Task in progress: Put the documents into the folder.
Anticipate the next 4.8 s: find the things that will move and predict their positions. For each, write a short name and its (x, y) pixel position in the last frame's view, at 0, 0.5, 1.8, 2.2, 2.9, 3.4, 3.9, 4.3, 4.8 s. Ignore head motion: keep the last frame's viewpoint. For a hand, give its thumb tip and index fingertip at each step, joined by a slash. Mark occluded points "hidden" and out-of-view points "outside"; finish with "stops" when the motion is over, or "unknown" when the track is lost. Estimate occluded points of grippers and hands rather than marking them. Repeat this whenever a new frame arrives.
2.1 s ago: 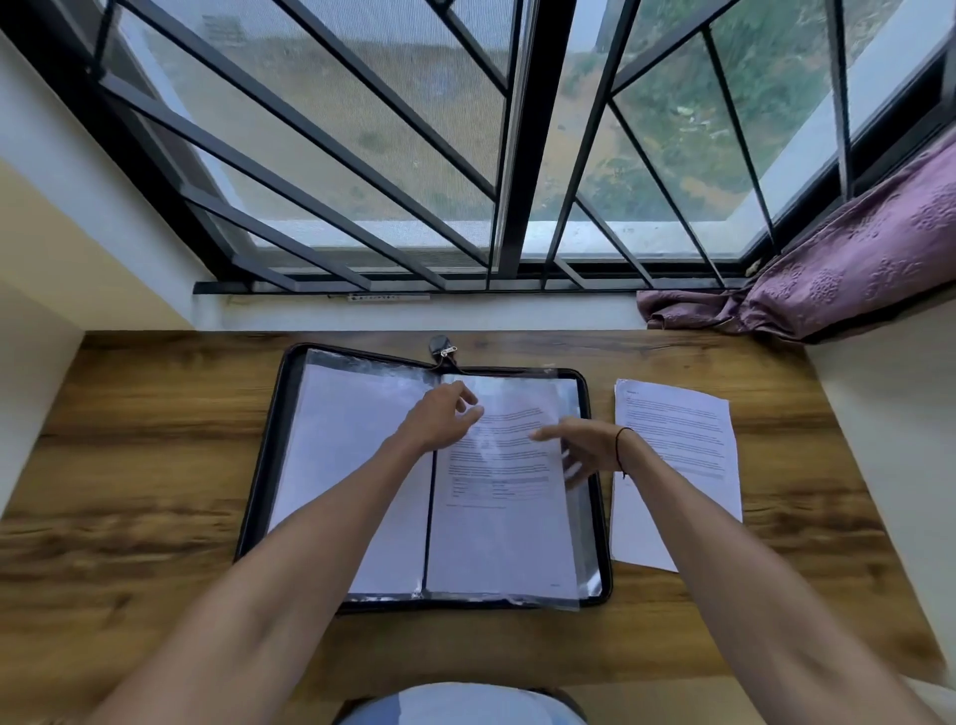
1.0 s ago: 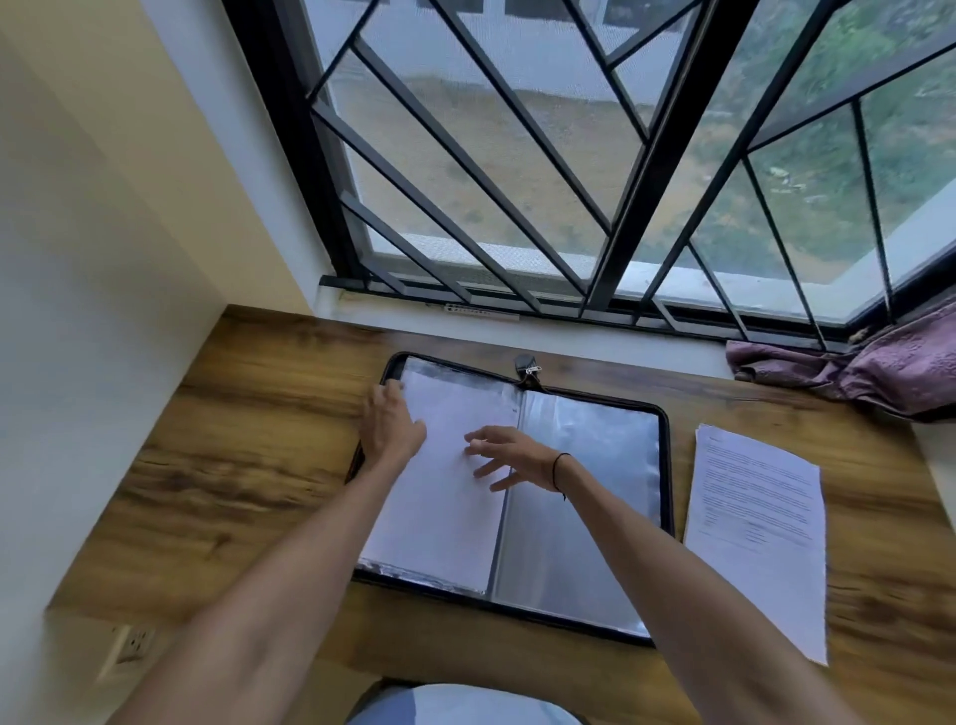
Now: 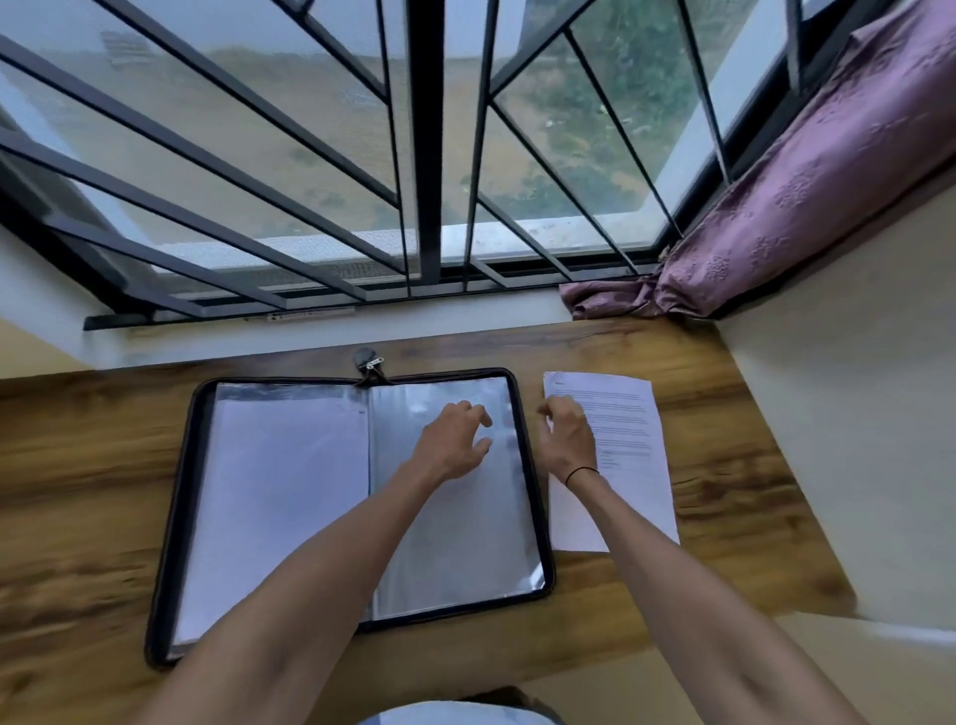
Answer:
white printed document: (612, 460) (608, 463) (548, 438) (494, 429) (516, 384) (523, 360) (503, 290) (457, 287) (455, 328)
left hand: (488, 437)/(487, 421) (564, 427)/(539, 410) (543, 378)/(528, 380) (495, 375)/(488, 373) (448, 429)/(432, 409) (456, 418)/(438, 406) (434, 403)/(438, 403) (427, 394)/(427, 394) (425, 381)/(425, 381)
right hand: (547, 423)/(540, 416) (581, 445)/(609, 402) (582, 365)/(548, 385) (481, 392)/(488, 385) (517, 351)/(527, 347) (526, 328)/(537, 323) (519, 271)/(531, 268) (475, 270)/(483, 268) (457, 295)/(478, 291)

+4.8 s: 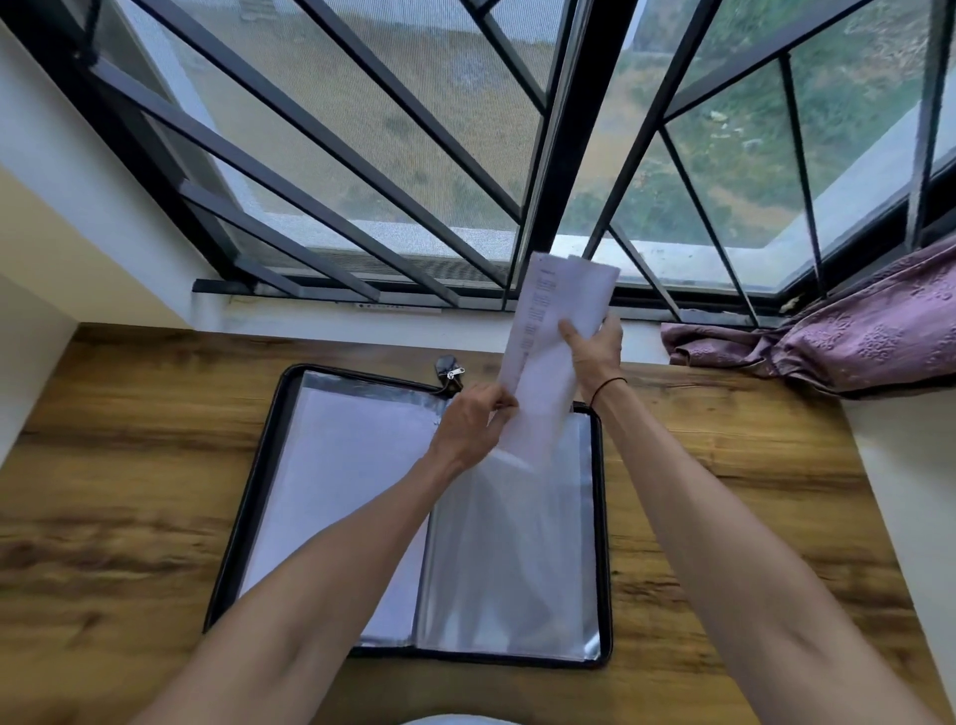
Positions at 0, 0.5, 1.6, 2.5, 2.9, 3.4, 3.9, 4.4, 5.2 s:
white printed document: (551, 359) (522, 405) (511, 405) (512, 397) (517, 388) (511, 428) (502, 437) (512, 395) (508, 481)
left hand: (509, 409)/(509, 408) (494, 387)/(482, 361) (525, 430)/(515, 418) (507, 445)/(495, 443) (526, 436)/(494, 429) (520, 409)/(513, 413) (518, 411)/(507, 406) (495, 403)/(498, 402) (499, 405)/(500, 407)
right hand: (560, 322)/(580, 320) (551, 338)/(551, 358) (561, 378)/(555, 311) (561, 360)/(551, 312) (582, 354)/(565, 294) (558, 379)/(543, 338) (540, 390)/(536, 350) (554, 348)/(551, 304) (541, 376)/(520, 382)

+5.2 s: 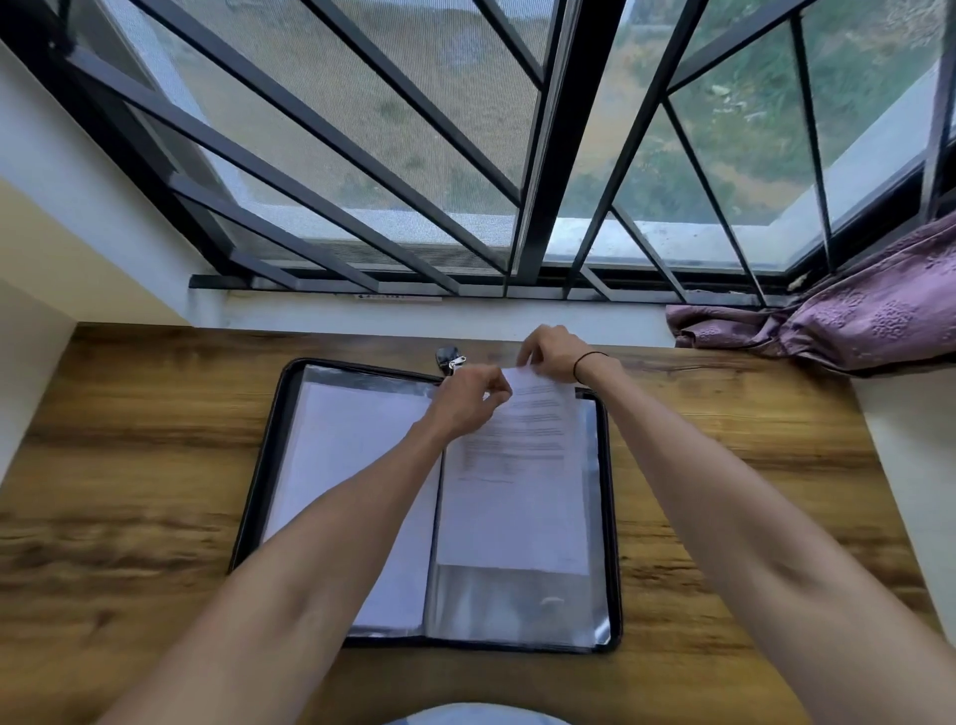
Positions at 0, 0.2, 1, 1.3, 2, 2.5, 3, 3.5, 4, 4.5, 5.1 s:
black zippered document folder: (436, 508) (436, 508) (436, 508) (436, 513) (448, 556) (531, 532) (536, 520) (531, 514) stops
white printed document: (514, 469) (510, 505) (517, 514) (517, 514) (517, 514) hidden hidden hidden hidden hidden hidden
left hand: (503, 394)/(504, 396) (503, 393)/(503, 394) (430, 398)/(430, 387) (326, 423)/(314, 400) (409, 408)/(389, 338) (559, 429)/(533, 364) (498, 407)/(483, 379) (448, 373)/(454, 351) (442, 350)/(435, 339) (441, 353)/(434, 344) (419, 368)/(414, 354)
right hand: (545, 363)/(523, 370) (534, 392)/(528, 402) (555, 420)/(535, 404) (527, 446)/(534, 413) (464, 439)/(472, 440) (580, 398)/(531, 421) (587, 442)/(601, 432) (585, 438)/(607, 396) (519, 372)/(492, 348) (473, 357)/(463, 358) (598, 367)/(588, 378)

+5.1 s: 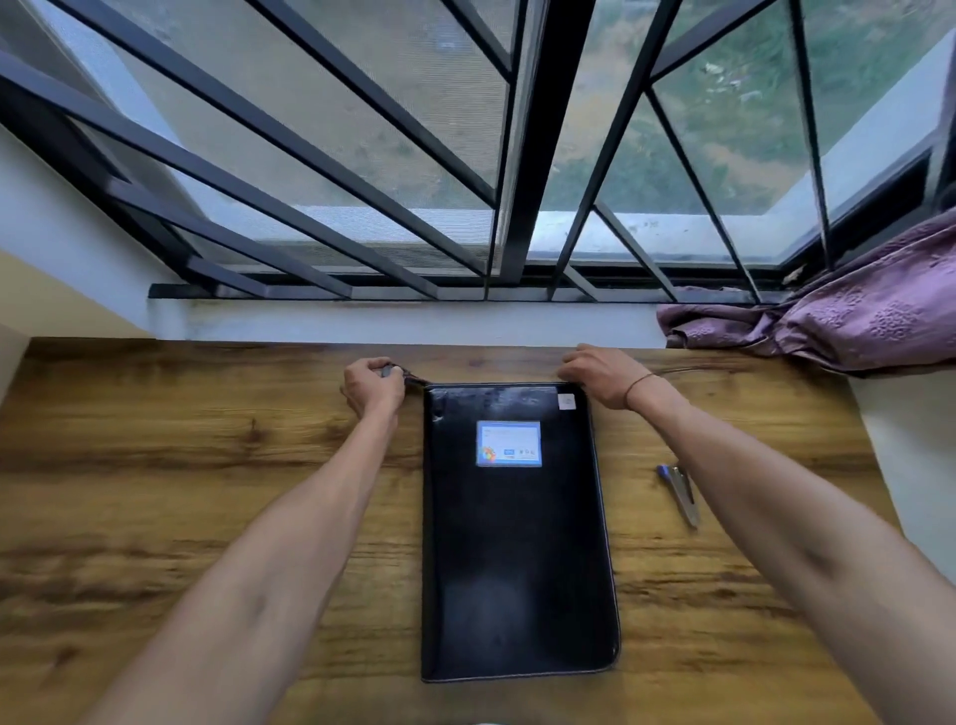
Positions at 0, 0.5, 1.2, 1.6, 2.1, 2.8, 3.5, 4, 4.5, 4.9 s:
black zippered document folder: (517, 526) (493, 554) (489, 566) (490, 567) (489, 541) (476, 509) (478, 507) (475, 498) (478, 491) (478, 486)
left hand: (398, 377)/(393, 363) (406, 388)/(397, 372) (517, 558)/(551, 497) (521, 553)/(551, 492) (520, 520)/(539, 455) (490, 611)/(539, 531) (424, 518)/(380, 502) (409, 470)/(396, 489) (408, 459)/(392, 473) (408, 453)/(387, 473)
right hand: (585, 373)/(575, 385) (625, 488)/(611, 479) (610, 491)/(599, 493) (627, 552)/(608, 557) (614, 657)/(604, 668) (615, 614)/(605, 621) (577, 637)/(577, 647) (567, 642)/(565, 656) (591, 614)/(585, 609) (600, 599)/(595, 602)

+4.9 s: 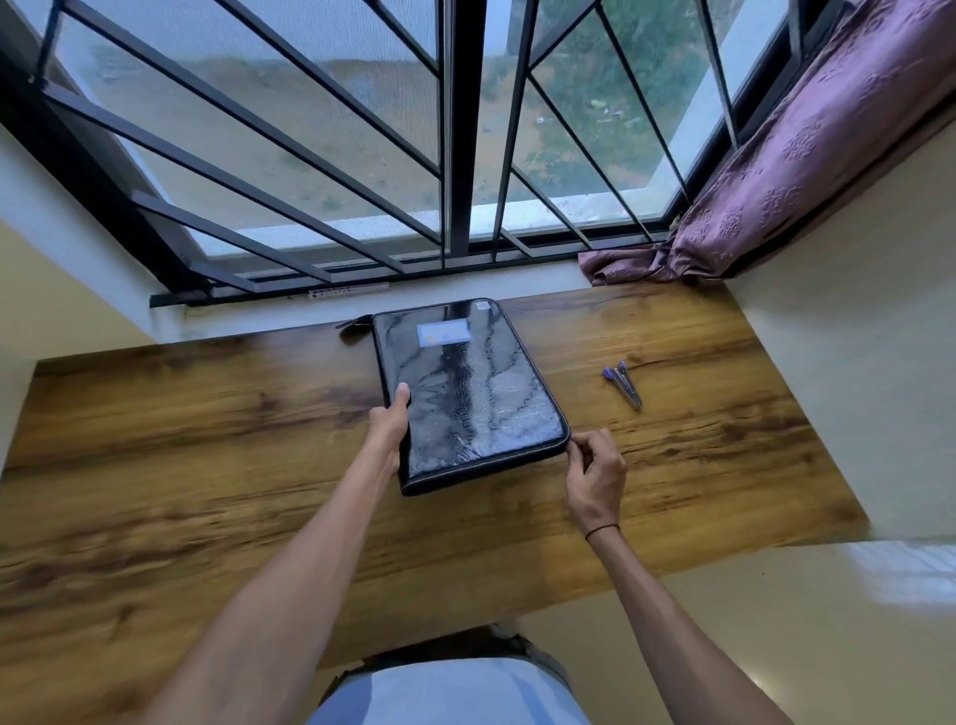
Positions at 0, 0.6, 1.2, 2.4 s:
black zippered document folder: (466, 392) (478, 392) (430, 406) (95, 459)
left hand: (406, 379)/(389, 412) (424, 382)/(426, 417) (374, 393)/(366, 416) (45, 505)/outside
right hand: (574, 448)/(570, 447) (444, 498)/(448, 506) (486, 396)/(494, 413) (172, 449)/(192, 443)

